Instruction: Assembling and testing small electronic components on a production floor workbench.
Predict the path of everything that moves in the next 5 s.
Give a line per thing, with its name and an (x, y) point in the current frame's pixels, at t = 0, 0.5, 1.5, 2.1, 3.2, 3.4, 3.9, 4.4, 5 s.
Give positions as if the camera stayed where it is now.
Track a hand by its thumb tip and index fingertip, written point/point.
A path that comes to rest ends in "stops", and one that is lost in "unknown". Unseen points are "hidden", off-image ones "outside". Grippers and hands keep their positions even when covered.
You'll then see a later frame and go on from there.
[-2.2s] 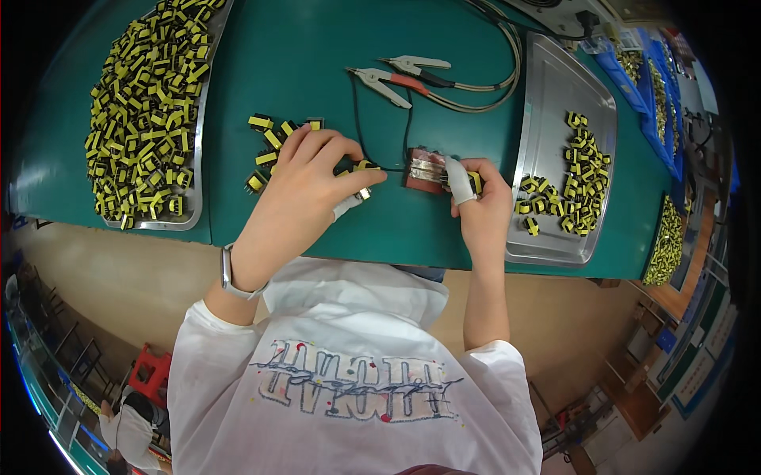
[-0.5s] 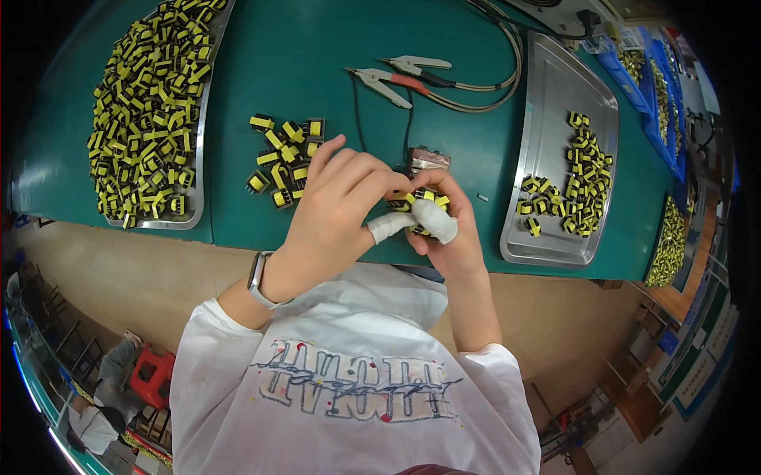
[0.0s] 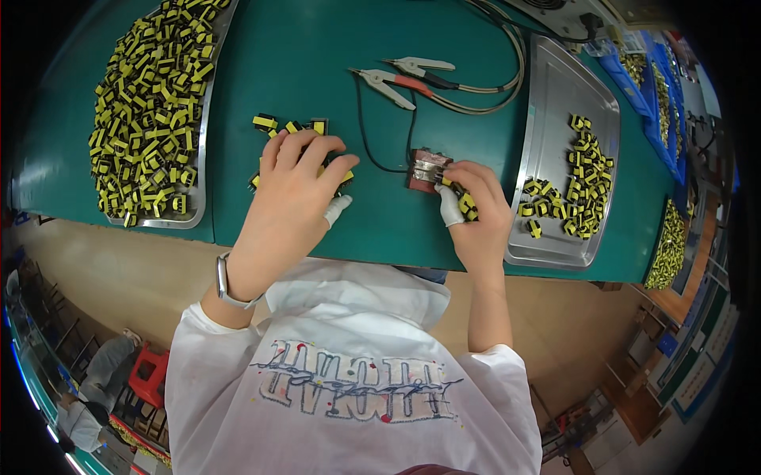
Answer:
bunch of yellow and black transformers: (465, 202) (464, 201) (485, 178) (490, 179) hidden hidden hidden hidden hidden
small yellow and black transformer: hidden hidden hidden hidden (364, 179) (368, 177) (444, 177) (447, 181) hidden
small yellow and black transformer: hidden hidden hidden hidden (348, 189) (348, 189) (348, 194) (375, 202) (409, 212)
left hand: (333, 195)/(351, 164) (332, 189)/(349, 174) (329, 204)/(309, 119) (339, 205)/(364, 171) (314, 195)/(342, 175) (314, 197)/(335, 181) (316, 205)/(328, 192) (347, 216)/(355, 197) (388, 248)/(389, 219)
right hand: (447, 193)/(449, 172) (447, 192)/(450, 173) (473, 173)/(487, 156) (478, 176)/(491, 161) (446, 183)/(468, 150) (388, 201)/(374, 165) (441, 184)/(449, 165) (449, 190)/(448, 168) (399, 226)/(391, 199)

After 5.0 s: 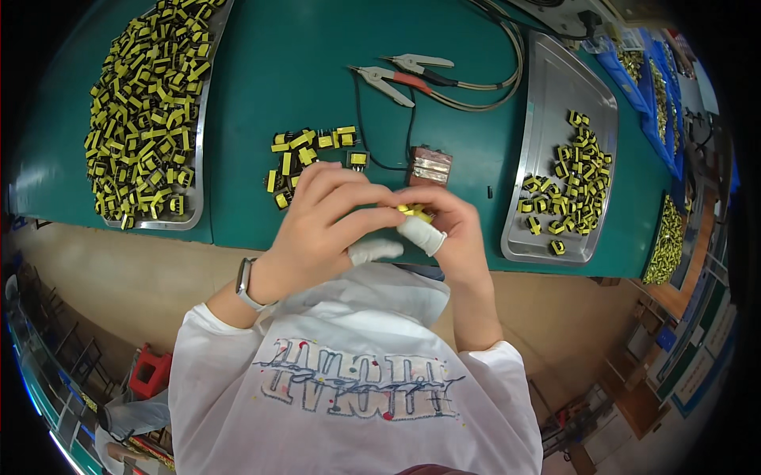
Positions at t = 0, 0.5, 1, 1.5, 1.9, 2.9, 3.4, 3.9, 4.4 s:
small yellow and black transformer: (409, 210) (439, 173) (440, 173) hidden hidden hidden hidden hidden hidden
small yellow and black transformer: hidden (335, 197) (375, 214) (431, 187) (442, 176) hidden hidden hidden hidden
small yellow and black transformer: (358, 159) (358, 159) (358, 159) (357, 168) (383, 172) (438, 184) (439, 170) (434, 172) hidden
small yellow and black transformer: (345, 137) (345, 137) (345, 137) (345, 137) (345, 137) (345, 137) (345, 137) (346, 139) (374, 192)
left hand: (389, 246)/(390, 217) (324, 215)/(344, 201) (379, 233)/(382, 199) (393, 215)/(389, 174) (338, 184)/(369, 165) (367, 208)/(366, 180) (338, 201)/(350, 173) (324, 190)/(348, 164) (346, 213)/(377, 202)
right hand: (400, 224)/(391, 197) (450, 187)/(445, 166) (446, 188)/(440, 166) (421, 194)/(428, 176) (449, 166)/(453, 168) (439, 179)/(437, 177) (442, 182)/(453, 163) (437, 193)/(430, 161) (455, 189)/(458, 160)

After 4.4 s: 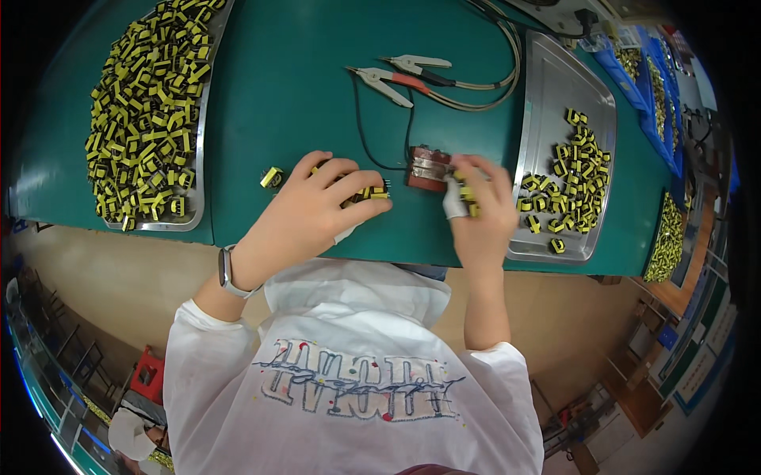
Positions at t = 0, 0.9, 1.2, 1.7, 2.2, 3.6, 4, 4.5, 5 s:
small yellow and black transformer: (376, 191) (394, 212) (423, 197) (448, 175) (415, 208) hidden hidden hidden hidden
small yellow and black transformer: hidden hidden hidden (370, 205) (392, 210) (450, 174) (435, 189) hidden hidden
small yellow and black transformer: hidden hidden hidden hidden hidden (341, 184) (373, 193) (389, 209) (380, 191)
left hand: (348, 213)/(378, 201) (390, 225)/(384, 208) (357, 229)/(377, 209) (351, 202)/(366, 196) (380, 205)/(381, 197) (330, 192)/(345, 164) (377, 209)/(378, 179) (382, 224)/(396, 191) (347, 226)/(371, 177)
right hand: (456, 189)/(459, 159) (421, 206)/(410, 182) (426, 189)/(426, 181) (447, 166)/(452, 165) (432, 193)/(411, 187) (451, 162)/(454, 165) (457, 170)/(431, 182) (413, 212)/(414, 197) (432, 182)/(433, 173)

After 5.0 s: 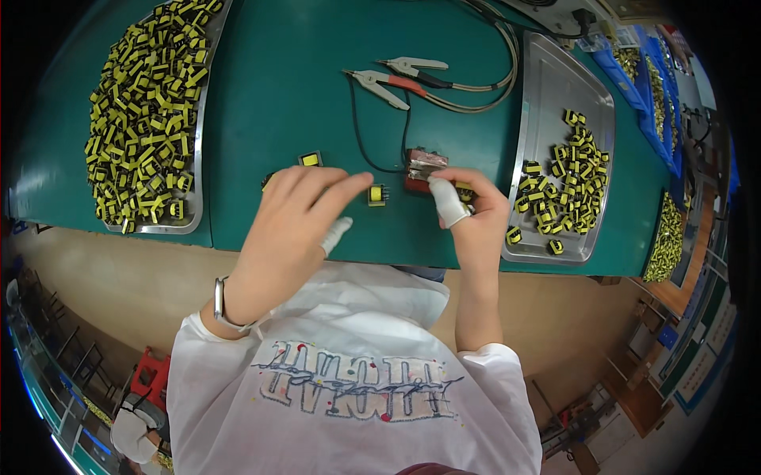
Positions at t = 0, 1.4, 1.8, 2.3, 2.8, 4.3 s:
small yellow and black transformer: (310, 160) (330, 171) hidden hidden hidden hidden
left hand: (344, 230)/(367, 181) (346, 216)/(339, 176) (357, 227)/(388, 210) (346, 230)/(379, 196) (353, 216)/(376, 179) (390, 227)/(393, 195)
right hand: (429, 185)/(429, 175) (446, 167)/(448, 167) (532, 194)/(537, 187) (447, 211)/(465, 190) (394, 223)/(389, 204) (451, 170)/(448, 167)

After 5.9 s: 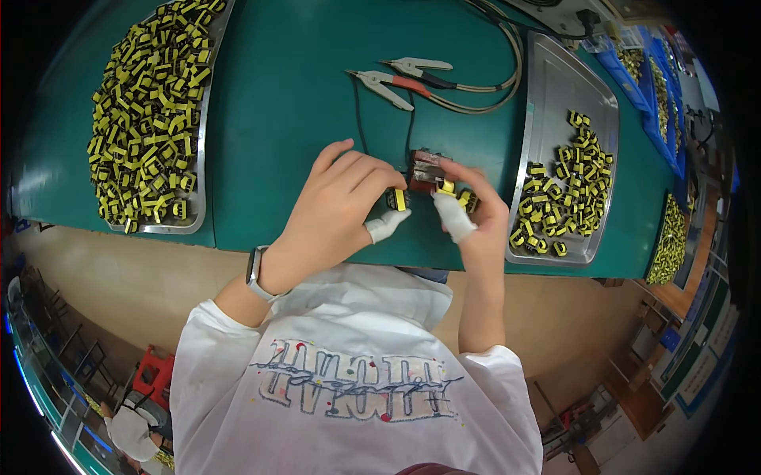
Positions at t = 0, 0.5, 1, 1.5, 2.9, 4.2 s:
small yellow and black transformer: (398, 199) (441, 186) (450, 194) hidden hidden hidden
small yellow and black transformer: hidden hidden (386, 191) (409, 220) hidden hidden
left hand: (392, 211)/(396, 187) (393, 213)/(395, 173) (375, 204)/(383, 179) (398, 241)/(407, 199) (386, 241)/(421, 217) (353, 223)/(366, 198)
right hand: (443, 197)/(441, 174) (439, 183)/(442, 171) (456, 187)/(445, 176) (417, 211)/(422, 197) (391, 238)/(393, 210) (453, 168)/(457, 164)

